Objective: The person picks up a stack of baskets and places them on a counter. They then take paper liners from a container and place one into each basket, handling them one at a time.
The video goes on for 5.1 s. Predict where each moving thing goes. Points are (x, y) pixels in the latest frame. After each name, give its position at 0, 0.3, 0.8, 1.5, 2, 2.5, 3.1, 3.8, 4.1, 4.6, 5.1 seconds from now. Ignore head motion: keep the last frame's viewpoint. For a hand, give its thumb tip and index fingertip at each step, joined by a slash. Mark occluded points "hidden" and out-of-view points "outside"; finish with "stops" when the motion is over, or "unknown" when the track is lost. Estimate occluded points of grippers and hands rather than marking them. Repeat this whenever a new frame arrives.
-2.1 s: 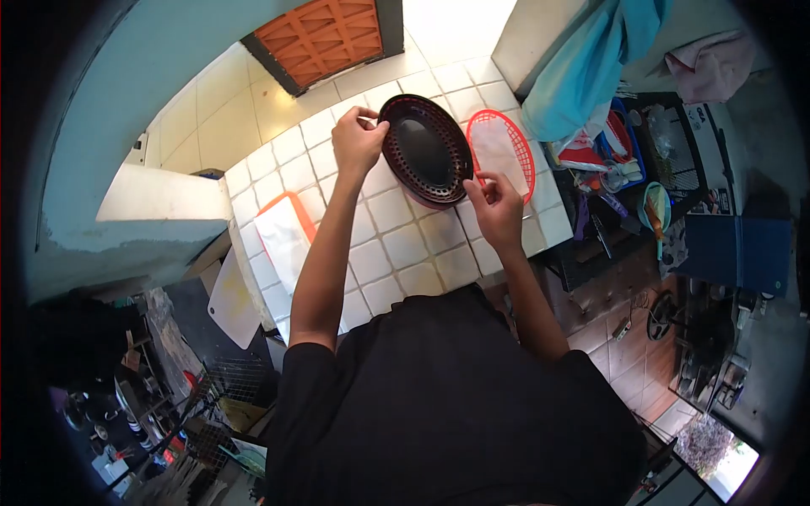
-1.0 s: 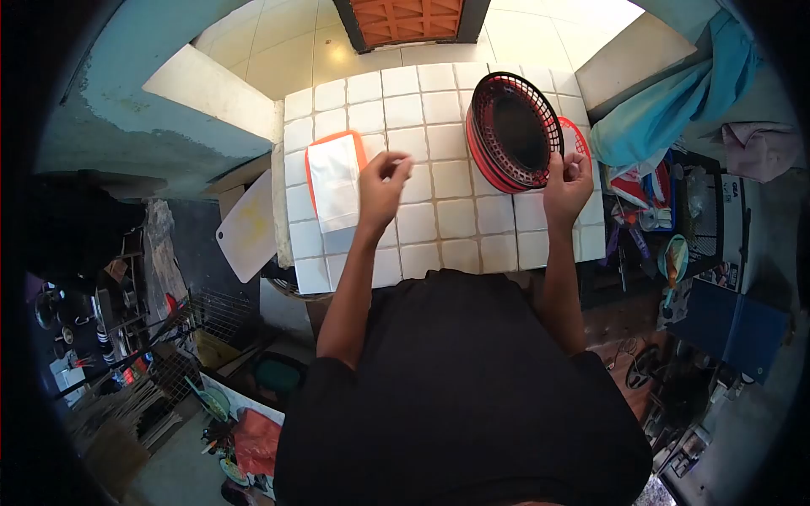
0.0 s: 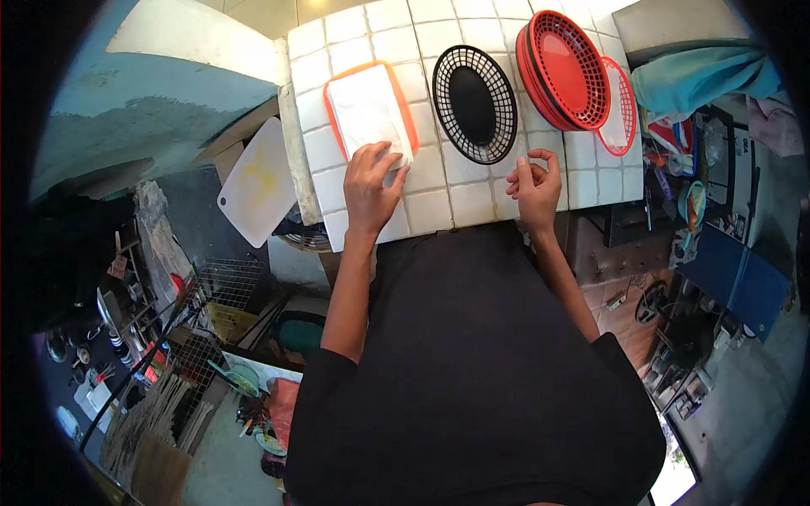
red oval plastic basket: (568, 70) (568, 70) (568, 70) (568, 68) (569, 67) (577, 66) (572, 71) (603, 67) (601, 64) (480, 107) (472, 100)
black oval plastic basket: hidden hidden hidden hidden (543, 76) (553, 72) (551, 77) (564, 68) (560, 72) (573, 74) (573, 74)
left hand: (405, 168)/(398, 155) (393, 169)/(393, 160) (391, 166)/(390, 159) (402, 165)/(393, 157) (403, 160)/(395, 151) (401, 158)/(394, 151) (421, 147)/(414, 139) (552, 137)/(549, 95) (558, 100)/(548, 82) (456, 105)/(456, 112) (409, 113)/(403, 101)
right hand: (520, 158)/(526, 155) (491, 160)/(488, 158) (407, 169)/(406, 166) (561, 112)/(568, 105) (564, 110)/(567, 104) (573, 109)/(577, 102) (572, 116)/(578, 111) (591, 116)/(599, 102) (594, 126)/(604, 110) (471, 170)/(462, 147) (466, 161)/(460, 136)

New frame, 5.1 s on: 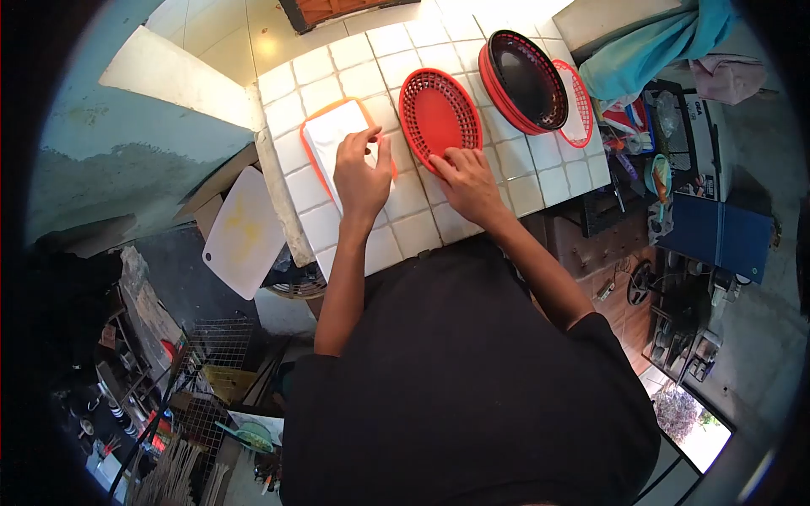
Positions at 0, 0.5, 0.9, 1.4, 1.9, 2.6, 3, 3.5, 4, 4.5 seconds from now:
white paper liner: (342, 148) (342, 148) (342, 148) (342, 148) (348, 152) (346, 163) (331, 156) (329, 163) (306, 169) (298, 181)
left hand: (387, 141)/(379, 131) (382, 202)/(376, 189) (376, 198)/(374, 192) (375, 198)/(373, 189) (368, 188)/(365, 182) (377, 196)/(314, 181) (361, 188)/(305, 181) (330, 192)/(319, 188) (292, 202)/(299, 201) (274, 214)/(281, 210)
right hand: (444, 179)/(435, 157) (421, 192)/(417, 182) (401, 191)/(396, 186) (386, 190)/(385, 193) (388, 192)/(391, 192) (364, 152)/(367, 158) (326, 166)/(337, 171) (360, 162)/(364, 160) (378, 197)/(372, 183) (383, 197)/(380, 179)

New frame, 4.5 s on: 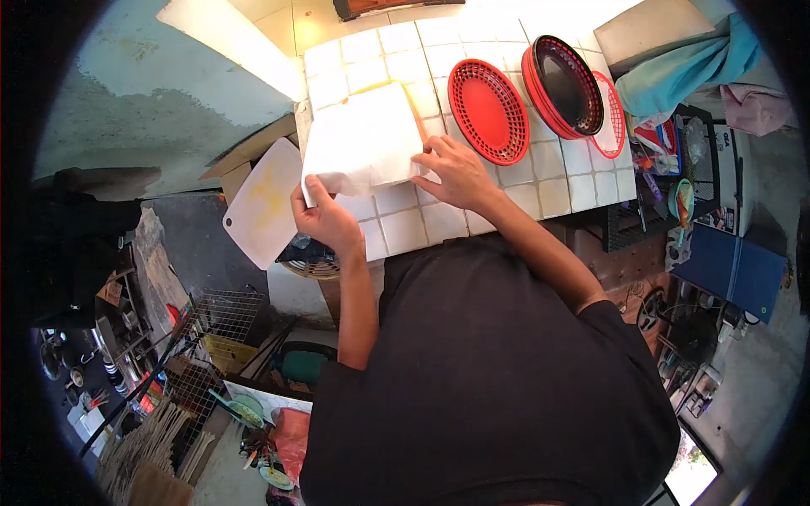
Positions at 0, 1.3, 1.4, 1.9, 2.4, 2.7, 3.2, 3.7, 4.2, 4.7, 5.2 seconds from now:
white paper liner: (339, 145) (461, 175) (466, 175) (492, 176) (479, 169) (521, 122) (510, 152) (510, 161) (498, 151) (485, 110) (490, 107)
left hand: (308, 178)/(315, 176) (441, 163)/(430, 144) (460, 163)/(448, 140) (463, 156)/(448, 129) (445, 158)/(438, 144) (457, 139)/(452, 123) (447, 139)/(457, 128) (435, 144)/(453, 139) (454, 128)/(432, 99) (484, 72)/(481, 58) (483, 77)/(488, 64)
right hand: (417, 178)/(417, 161) (521, 157)/(492, 157) (529, 139)/(490, 149) (530, 152)/(474, 115) (512, 146)/(501, 105) (579, 132)/(603, 53) (563, 134)/(561, 127) (570, 142)/(559, 135) (547, 150)/(542, 143) (514, 143)/(505, 136) (516, 141)/(506, 130)

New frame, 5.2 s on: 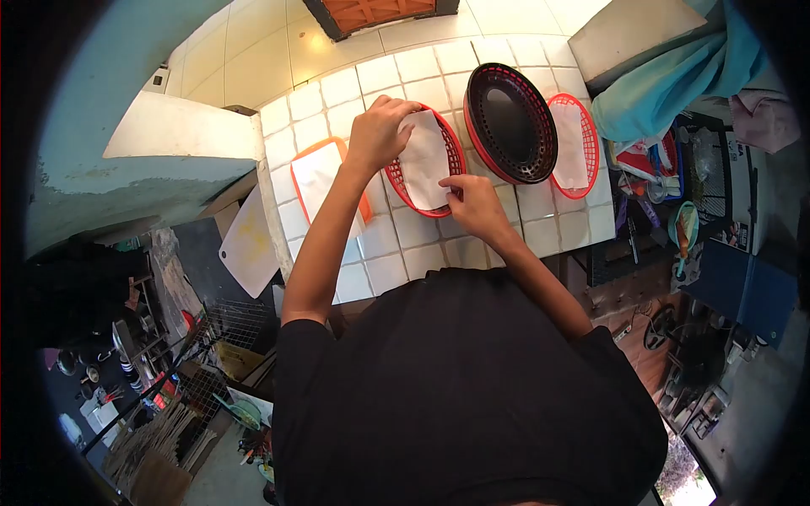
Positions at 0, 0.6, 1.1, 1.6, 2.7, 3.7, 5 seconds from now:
red oval plastic basket: (424, 159) (424, 159) (424, 159) (424, 159) (421, 165) (591, 144) (572, 147)
white paper liner: (424, 159) (426, 159) (428, 159) (423, 159) (419, 164) (585, 142) (567, 151)
left hand: (414, 126)/(419, 111) (417, 163)/(419, 146) (421, 164)/(421, 144) (389, 158)/(378, 150) (380, 163)/(371, 167) (382, 158)/(365, 147) (361, 188)/(353, 190)
right hand: (452, 194)/(444, 182) (450, 198)/(447, 187) (446, 206)/(446, 198) (465, 186)/(472, 195) (459, 196)/(464, 200) (608, 182)/(609, 188) (418, 234)/(419, 228)

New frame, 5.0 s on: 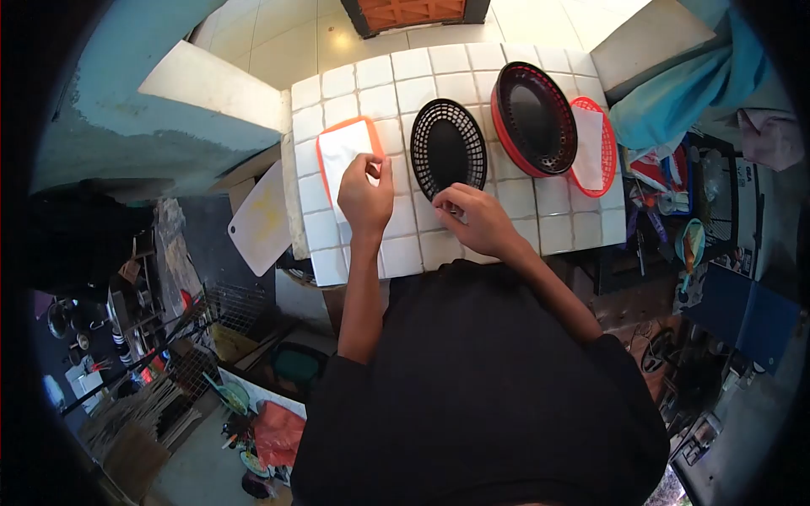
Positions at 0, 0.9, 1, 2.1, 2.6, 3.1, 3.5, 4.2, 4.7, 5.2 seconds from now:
white paper liner: (344, 162) (344, 162) (344, 162) (344, 162) (344, 162) (346, 166) (344, 166) (330, 178) (322, 178) (319, 178)
left hand: (388, 164)/(380, 165) (371, 215)/(370, 207) (371, 216)/(369, 208) (366, 214)/(368, 207) (367, 214)/(368, 207) (369, 212)/(369, 205) (366, 209)/(365, 205) (293, 208)/(300, 201) (281, 210)/(296, 203) (284, 201)/(297, 199)
right hand: (441, 212)/(442, 206) (398, 217)/(399, 212) (393, 216)/(394, 210) (377, 211)/(376, 213) (376, 207)/(377, 210) (377, 209)/(376, 212) (375, 209)/(375, 212) (362, 221)/(346, 190) (366, 224)/(349, 191) (369, 224)/(349, 191)

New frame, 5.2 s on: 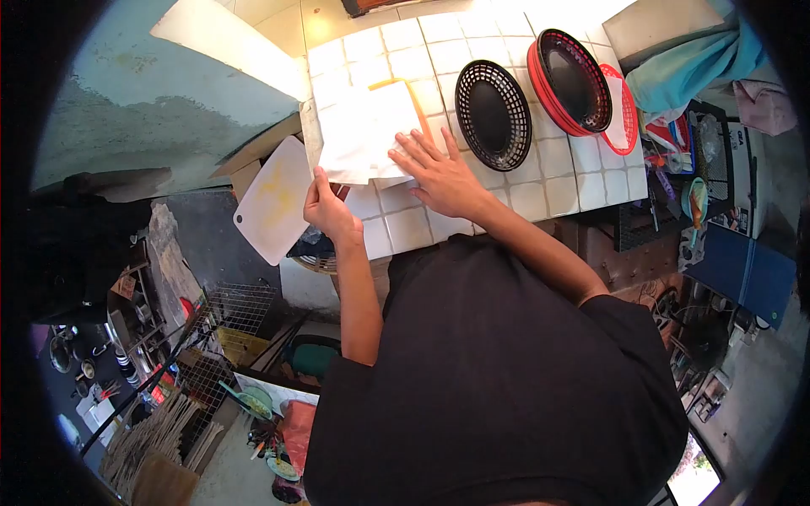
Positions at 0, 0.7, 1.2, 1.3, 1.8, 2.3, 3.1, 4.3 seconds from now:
white paper liner: (354, 142) (275, 178) (431, 118) (465, 130) (499, 154) (490, 115) stops
left hand: (317, 168)/(331, 167) (245, 201)/(260, 193) (485, 185)/(486, 178) (481, 187)/(478, 182) (476, 109)/(476, 110) (478, 75)/(469, 72) (467, 82)/(465, 67) (480, 84)/(472, 74)
right hand: (414, 188)/(393, 153) (411, 186)/(394, 147) (477, 139)/(452, 130) (496, 141)/(477, 134) (517, 166)/(505, 154) (517, 141)/(520, 112) (519, 140)/(513, 122) (526, 137)/(518, 127)

